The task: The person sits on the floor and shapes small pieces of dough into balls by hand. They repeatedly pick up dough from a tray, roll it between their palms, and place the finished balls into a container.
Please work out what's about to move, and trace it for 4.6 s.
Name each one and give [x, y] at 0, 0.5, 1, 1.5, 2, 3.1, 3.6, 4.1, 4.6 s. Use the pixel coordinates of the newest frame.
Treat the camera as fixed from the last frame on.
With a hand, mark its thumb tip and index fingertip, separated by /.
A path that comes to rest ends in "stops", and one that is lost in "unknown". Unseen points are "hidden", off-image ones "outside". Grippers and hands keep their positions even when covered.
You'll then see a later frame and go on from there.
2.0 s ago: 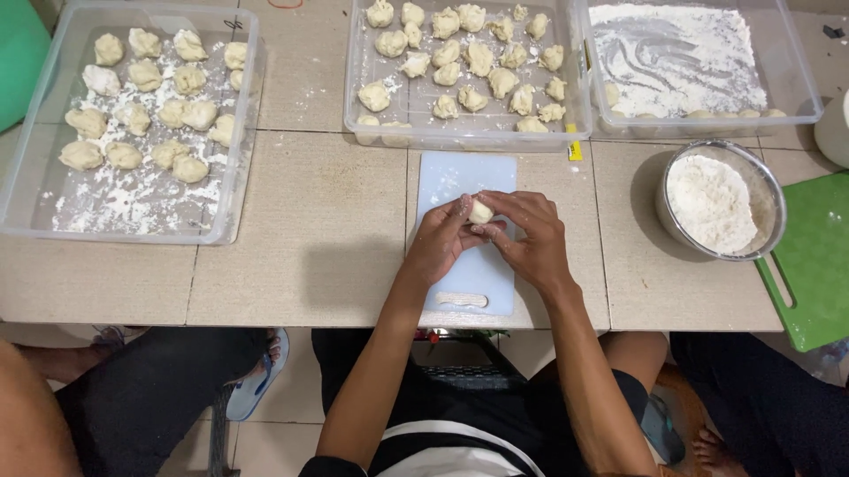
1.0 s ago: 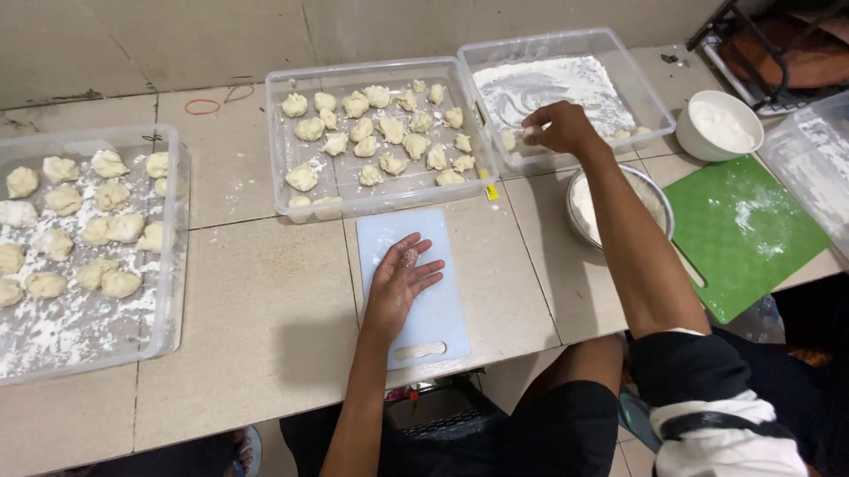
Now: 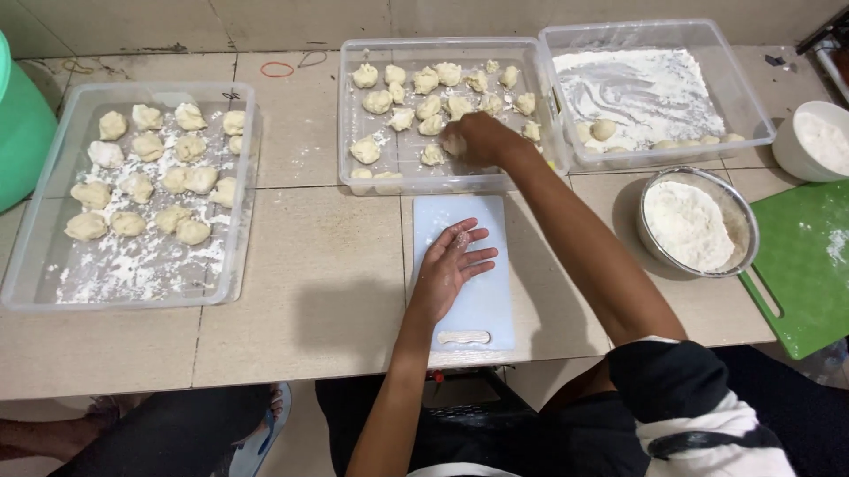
small pale piece of dough: [452, 146] [515, 116] [678, 223] [675, 218] [728, 181] [464, 219] [477, 223] [474, 229] [471, 215]
left hand: [464, 234]/[473, 220] [464, 234]/[473, 221] [471, 237]/[479, 224] [469, 238]/[477, 224] [471, 239]/[479, 226] [469, 211]/[464, 201] [465, 219]/[476, 207] [466, 222]/[477, 225] [452, 219]/[474, 204]
right hand: [459, 160]/[443, 142] [515, 123]/[515, 100] [676, 224]/[675, 209] [670, 222]/[669, 208] [737, 194]/[722, 171] [471, 231]/[466, 200] [487, 219]/[487, 207] [479, 237]/[479, 216] [486, 231]/[487, 203]

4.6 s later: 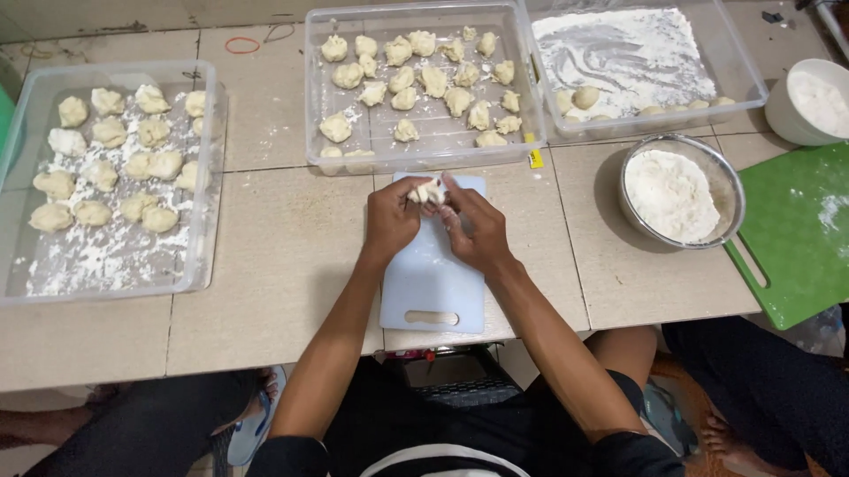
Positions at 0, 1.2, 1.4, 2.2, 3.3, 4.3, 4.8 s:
small pale piece of dough: [428, 192] [441, 211] [436, 210] [440, 206] [427, 205] [437, 202] [439, 211]
left hand: [411, 197]/[432, 181] [435, 209]/[451, 200] [440, 211]/[445, 198] [436, 215]/[443, 192] [421, 197]/[434, 199] [433, 207]/[449, 200] [428, 216]/[451, 208]
right hand: [445, 208]/[443, 179] [438, 213]/[443, 197] [442, 208]/[439, 205] [452, 208]/[447, 197] [435, 216]/[433, 190] [450, 201]/[441, 195] [435, 219]/[432, 197]

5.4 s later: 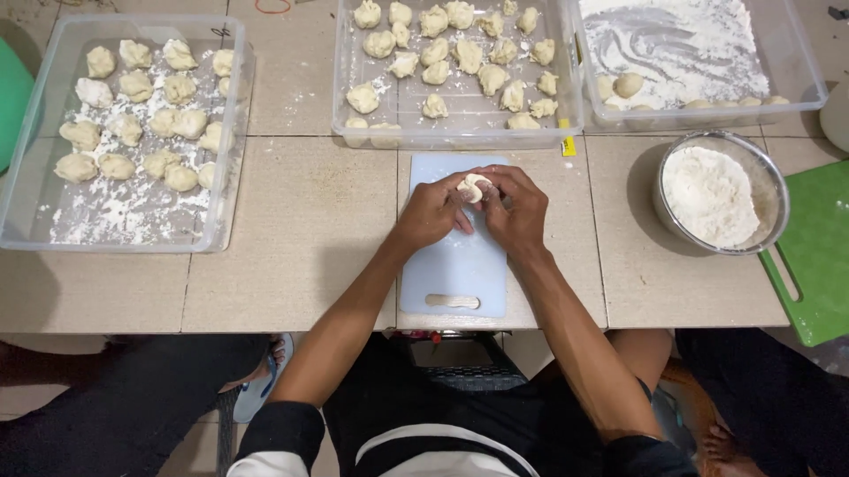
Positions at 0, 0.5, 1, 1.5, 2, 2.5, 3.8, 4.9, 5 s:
small pale piece of dough: [472, 188] [474, 194] [461, 182] [459, 196] [467, 193] [469, 196] [465, 188] [470, 208] [472, 207]
left hand: [461, 195]/[481, 171] [474, 186]/[465, 213] [474, 186]/[470, 201] [455, 197]/[459, 205] [461, 193]/[483, 187] [473, 199]/[479, 194] [471, 186]/[467, 197] [475, 200]/[482, 179] [473, 195]/[483, 183]
right hand: [481, 180]/[476, 179] [462, 208]/[462, 189] [472, 197]/[463, 186] [451, 219]/[457, 168] [465, 193]/[462, 181] [477, 190]/[457, 175] [455, 209]/[462, 161] [450, 216]/[475, 150] [452, 215]/[474, 150]

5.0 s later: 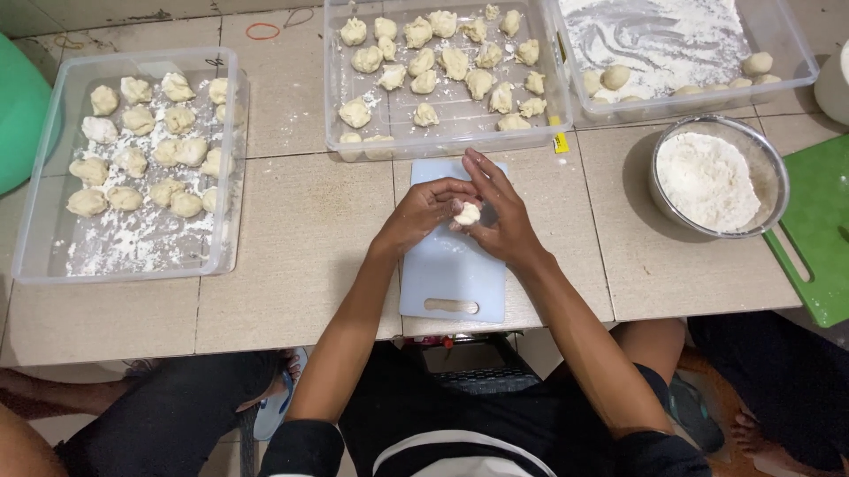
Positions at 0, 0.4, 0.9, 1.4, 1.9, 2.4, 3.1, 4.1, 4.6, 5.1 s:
small pale piece of dough: [467, 213] [455, 199] [434, 200] [526, 190] [508, 194] [488, 198] [505, 200] [480, 192] [434, 183] [453, 184]
left hand: [467, 202]/[477, 189] [464, 191]/[476, 196] [429, 160]/[440, 205] [470, 198]/[482, 177] [447, 181]/[452, 170] [445, 178]/[444, 156] [438, 176]/[447, 158] [490, 215]/[497, 181] [430, 178]/[450, 182] [424, 165]/[470, 158]
right hand: [448, 222]/[464, 158] [446, 224]/[460, 161] [458, 211]/[464, 176] [540, 164]/[523, 152] [529, 161]/[503, 197] [494, 169]/[476, 194] [520, 164]/[507, 206] [532, 154]/[444, 186] [529, 159]/[481, 151] [492, 173]/[482, 144]

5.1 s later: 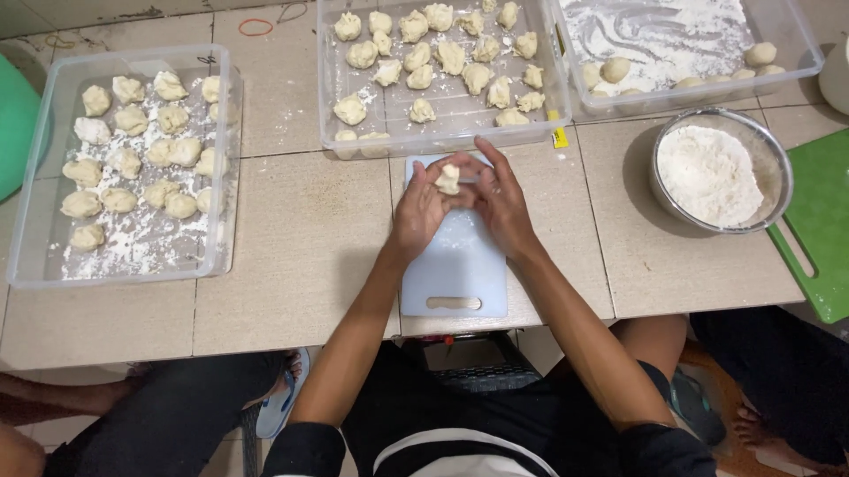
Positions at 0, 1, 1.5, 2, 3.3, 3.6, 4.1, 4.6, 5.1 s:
small pale piece of dough: [448, 180] [464, 196] [442, 193] [486, 192] hidden hidden [469, 215] [457, 207] [450, 205]
left hand: [419, 161]/[466, 153] [469, 201]/[475, 169] [441, 173]/[459, 186] [438, 171]/[493, 182] [380, 159]/[414, 154] [378, 158]/[417, 151] [461, 197]/[455, 174] [464, 217]/[464, 185] [449, 208]/[453, 201]
right hand: [488, 168]/[478, 138] [468, 192]/[479, 139] [447, 211]/[456, 169] [487, 179]/[469, 182] [413, 223]/[431, 165] [395, 303]/[415, 232] [452, 226]/[491, 171] [471, 218]/[469, 197] [459, 212]/[461, 197]

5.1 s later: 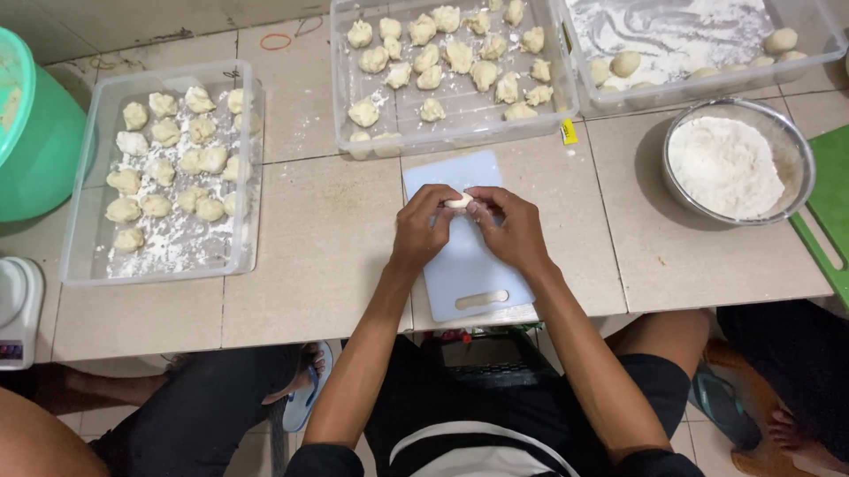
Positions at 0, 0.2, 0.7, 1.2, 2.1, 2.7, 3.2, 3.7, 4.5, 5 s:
small pale piece of dough: [459, 201] [463, 200] [465, 200] [478, 213] [469, 208] [470, 209] [452, 206] [474, 204] [478, 209] [454, 208]
left hand: [457, 204]/[461, 197] [461, 206]/[460, 196] [464, 209]/[465, 190] [473, 217]/[468, 194] [468, 220]/[473, 194] [469, 217]/[463, 182] [441, 200]/[450, 198] [469, 228]/[470, 192] [468, 214]/[469, 212] [467, 215]/[472, 210]
right hand: [468, 208]/[469, 193] [474, 205]/[473, 194] [473, 210]/[463, 191] [486, 206]/[473, 209] [475, 202]/[478, 196] [474, 208]/[471, 207] [475, 215]/[457, 203] [475, 204]/[469, 191] [474, 210]/[463, 201] [446, 240]/[465, 168]

